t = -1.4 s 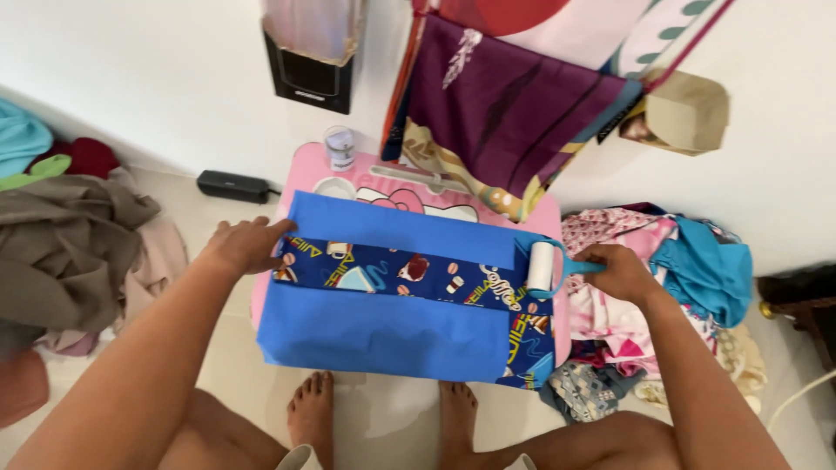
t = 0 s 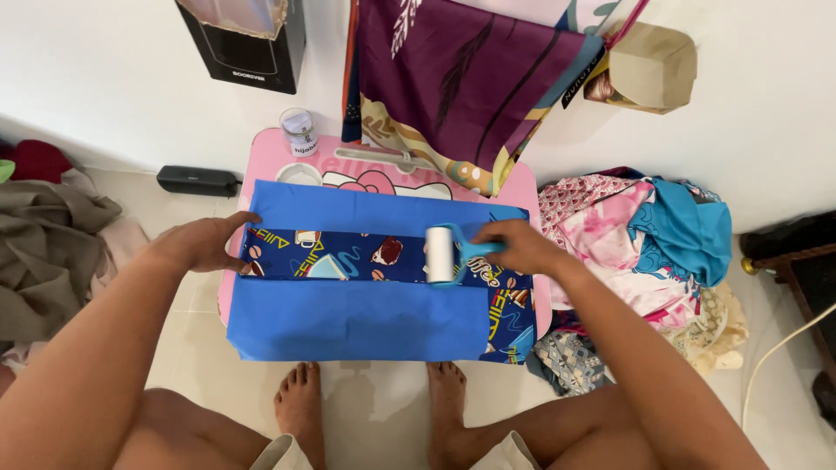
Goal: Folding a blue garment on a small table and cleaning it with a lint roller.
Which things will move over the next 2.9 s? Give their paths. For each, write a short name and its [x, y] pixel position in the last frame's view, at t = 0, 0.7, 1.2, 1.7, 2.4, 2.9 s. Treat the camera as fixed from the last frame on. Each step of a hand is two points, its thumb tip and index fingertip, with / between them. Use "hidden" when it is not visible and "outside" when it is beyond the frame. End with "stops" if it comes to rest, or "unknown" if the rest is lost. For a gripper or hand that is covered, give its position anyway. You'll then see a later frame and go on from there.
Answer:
blue-handled lint roller: [451, 255] [374, 247] [259, 247] [465, 245] [584, 165] [672, 76]
left hand: [241, 272]/[254, 221] [221, 247]/[221, 202] [229, 238]/[215, 200] [240, 262]/[258, 220] stops
right hand: [486, 257]/[473, 243] [409, 249]/[394, 232] [299, 247]/[281, 234] [500, 249]/[486, 235] [623, 193]/[627, 169] [671, 117]/[690, 99]

